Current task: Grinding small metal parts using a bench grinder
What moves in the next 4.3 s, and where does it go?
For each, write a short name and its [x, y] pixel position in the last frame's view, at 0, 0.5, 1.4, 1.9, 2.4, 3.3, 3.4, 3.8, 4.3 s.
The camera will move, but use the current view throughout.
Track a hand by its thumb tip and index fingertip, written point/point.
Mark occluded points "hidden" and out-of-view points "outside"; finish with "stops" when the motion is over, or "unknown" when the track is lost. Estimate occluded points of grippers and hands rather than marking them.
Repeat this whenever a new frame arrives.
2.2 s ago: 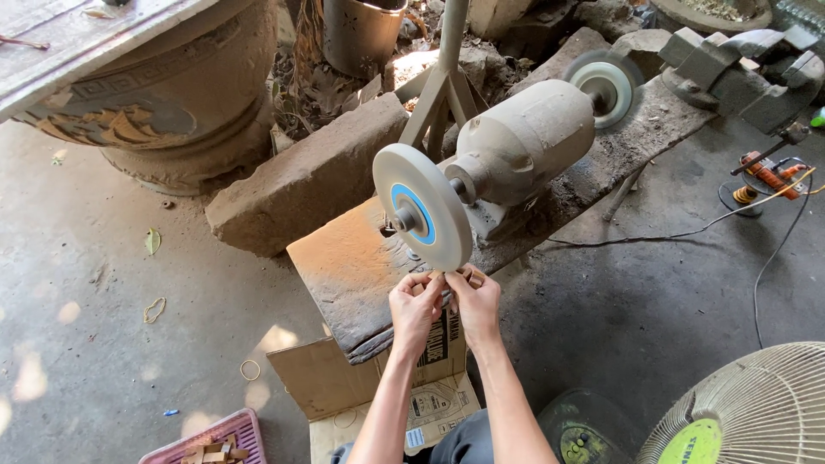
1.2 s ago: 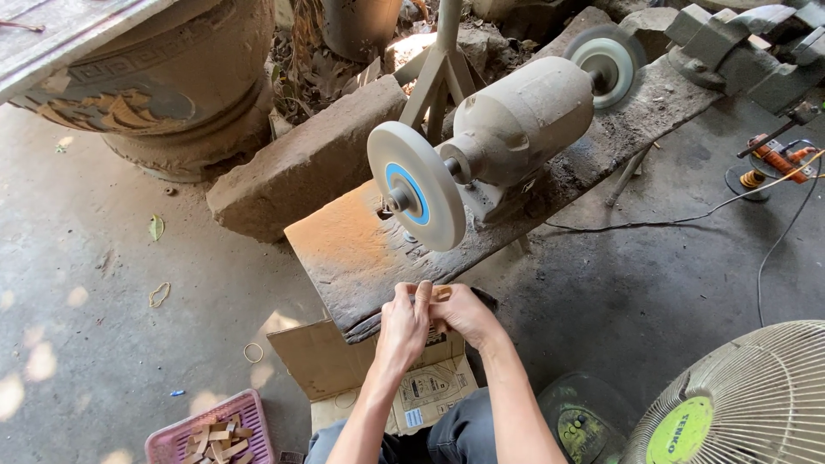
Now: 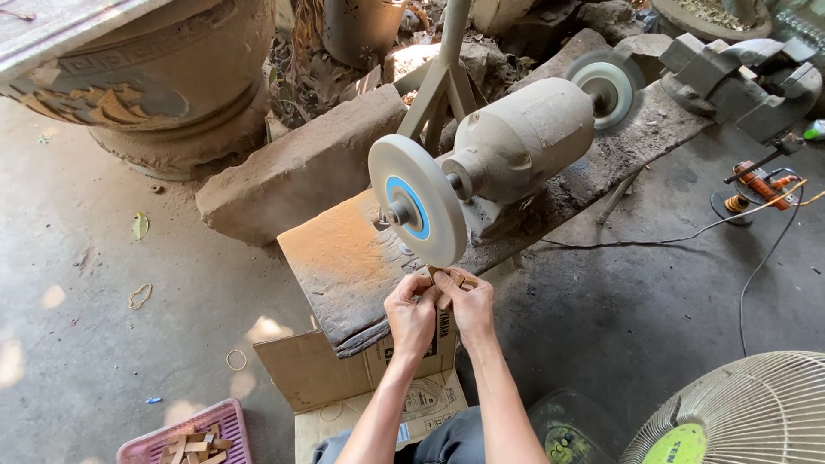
left hand: [443, 286]/[440, 287] [441, 287]/[437, 289] [446, 285]/[445, 286] [446, 285]/[444, 286] [427, 294]/[424, 296] [422, 274]/[422, 272] [434, 274]/[435, 277] [418, 281]/[416, 280] [435, 287]/[428, 284]
right hand: [431, 273]/[435, 271] [429, 274]/[433, 274] [437, 273]/[442, 275] [435, 274]/[441, 277] [420, 284]/[427, 295] [440, 273]/[444, 277] [452, 272]/[455, 272] [426, 274]/[434, 279] [437, 280]/[441, 270]

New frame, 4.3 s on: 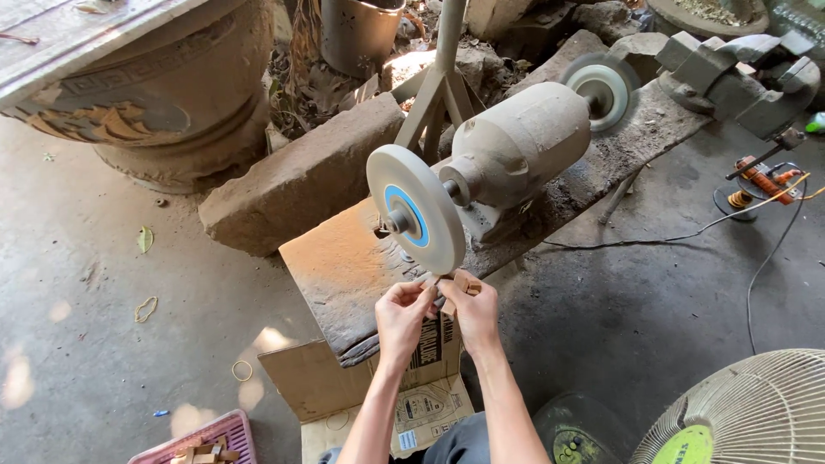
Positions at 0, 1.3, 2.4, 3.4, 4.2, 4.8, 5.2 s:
bunch of tan curved metal parts: [452, 289] [446, 290] [458, 286] [451, 287] [441, 284] [443, 294] [357, 329]
left hand: [433, 289]/[426, 287] [433, 281]/[426, 281] [439, 283]/[433, 286] [437, 277]/[433, 276] [430, 289]/[422, 288] [434, 299]/[426, 299] [315, 332]/[345, 311]
right hand: [435, 282]/[438, 272] [434, 279]/[434, 275] [452, 281]/[455, 278] [436, 273]/[438, 272] [432, 290]/[431, 274] [428, 287]/[429, 294] [336, 334]/[338, 333]

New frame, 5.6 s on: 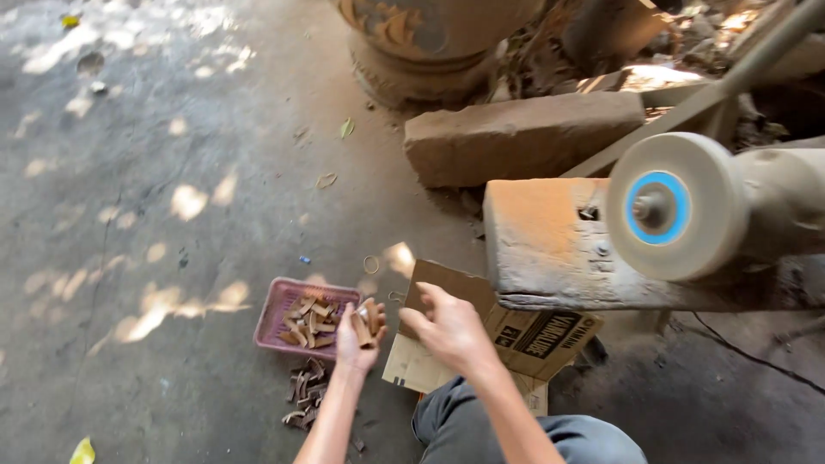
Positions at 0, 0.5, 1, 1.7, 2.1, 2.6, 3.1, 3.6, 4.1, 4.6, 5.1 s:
bunch of dark curved metal parts: hidden [308, 401] [308, 401] [316, 401] [299, 372] [298, 383] [303, 376] [402, 303] [551, 287] [567, 288] [546, 281]
left hand: [350, 306]/[368, 299] [288, 311]/[288, 321] [335, 407]/[290, 373] [317, 407]/[313, 397] [300, 373]/[290, 366] [298, 382]/[284, 371] [288, 359]/[295, 347] [417, 282]/[418, 290] [558, 286]/[555, 285] [576, 283]/[570, 284] [550, 283]/[547, 276]
right hand: [404, 315]/[421, 284] [489, 347]/[491, 329] [536, 376]/[529, 348] [508, 354]/[505, 334] [359, 374]/[371, 338] [311, 398]/[314, 371] [312, 405]/[313, 399] [572, 340]/[553, 320] [574, 282]/[575, 279] [601, 280]/[603, 282] [559, 275]/[562, 274]

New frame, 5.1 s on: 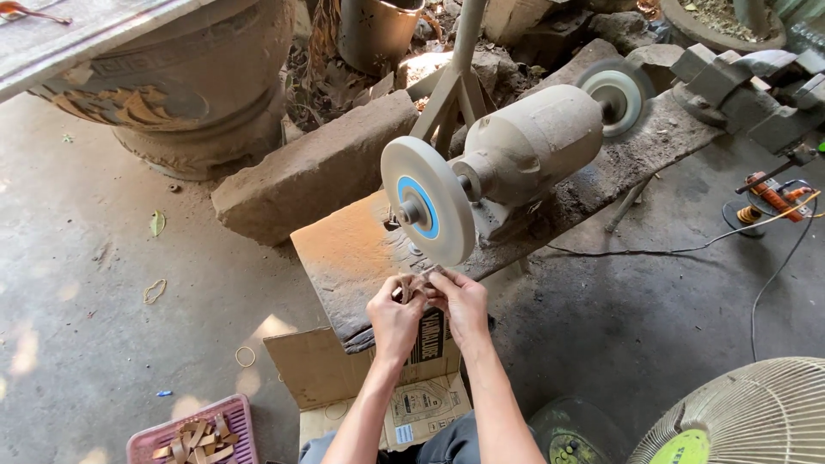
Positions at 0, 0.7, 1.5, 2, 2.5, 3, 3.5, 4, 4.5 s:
bunch of dark curved metal parts: [416, 287] [425, 282] [425, 291] [430, 286] [421, 286] [424, 282] [426, 290] [426, 301] [420, 294]
left hand: [421, 287]/[416, 282] [437, 284]/[430, 282] [444, 288]/[440, 291] [438, 276]/[434, 280] [430, 288]/[427, 294] [433, 284]/[429, 277] [440, 292]/[432, 297] [443, 304]/[433, 314] [434, 293]/[428, 291]
right hand: [428, 275]/[432, 271] [444, 285]/[439, 268] [443, 287]/[439, 280] [454, 272]/[454, 268] [440, 274]/[438, 271] [440, 281]/[436, 268] [444, 280]/[445, 275] [437, 293]/[436, 294] [448, 279]/[452, 278]

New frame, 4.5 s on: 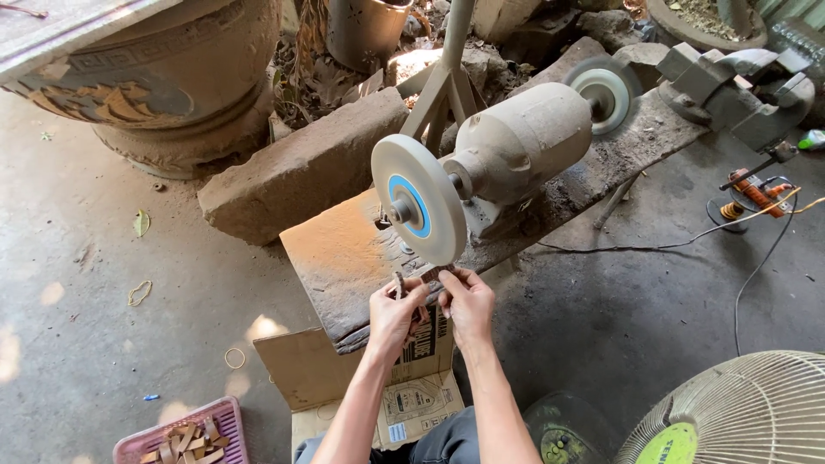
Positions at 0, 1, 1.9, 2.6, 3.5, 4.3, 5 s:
bunch of dark curved metal parts: [414, 289] [408, 279] [422, 282] [412, 286] [406, 279] [415, 280] [432, 298]
left hand: [428, 288]/[422, 285] [407, 281]/[407, 273] [438, 274]/[432, 276] [425, 289]/[424, 280] [410, 282]/[402, 270] [437, 275]/[428, 276] [436, 308]/[430, 314]
right hand: [441, 273]/[446, 272] [423, 266]/[425, 269] [442, 276]/[435, 262] [429, 288]/[428, 274] [420, 267]/[421, 275] [440, 273]/[436, 261] [420, 292]/[433, 304]

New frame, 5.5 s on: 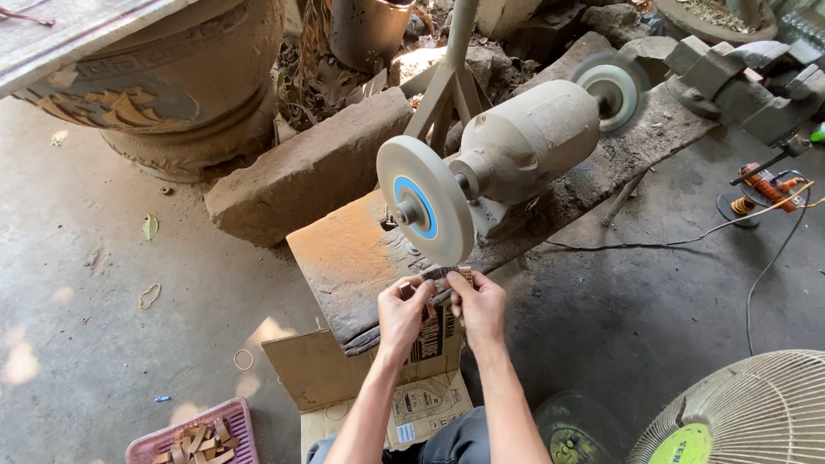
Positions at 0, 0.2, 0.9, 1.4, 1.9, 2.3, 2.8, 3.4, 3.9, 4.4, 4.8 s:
bunch of dark curved metal parts: [433, 280] [436, 283] [418, 278] [441, 287] [435, 286] [432, 284] [445, 278] [426, 273] [433, 276] [429, 281] [444, 297]
left hand: [434, 284]/[434, 286] [426, 275]/[428, 275] [417, 281]/[415, 278] [451, 275]/[445, 278] [443, 278]/[436, 283] [435, 298]/[424, 295] [429, 275]/[429, 277] [417, 279]/[417, 275] [436, 277]/[432, 278] [437, 276]/[433, 278] [442, 303]/[430, 286]
right hand: [450, 273]/[448, 280] [446, 267]/[447, 272] [431, 261]/[436, 273] [458, 268]/[450, 260] [452, 271]/[443, 265] [435, 281]/[438, 274] [447, 278]/[452, 277] [430, 265]/[437, 275] [447, 274]/[444, 268] [448, 278]/[445, 261] [460, 274]/[458, 276]

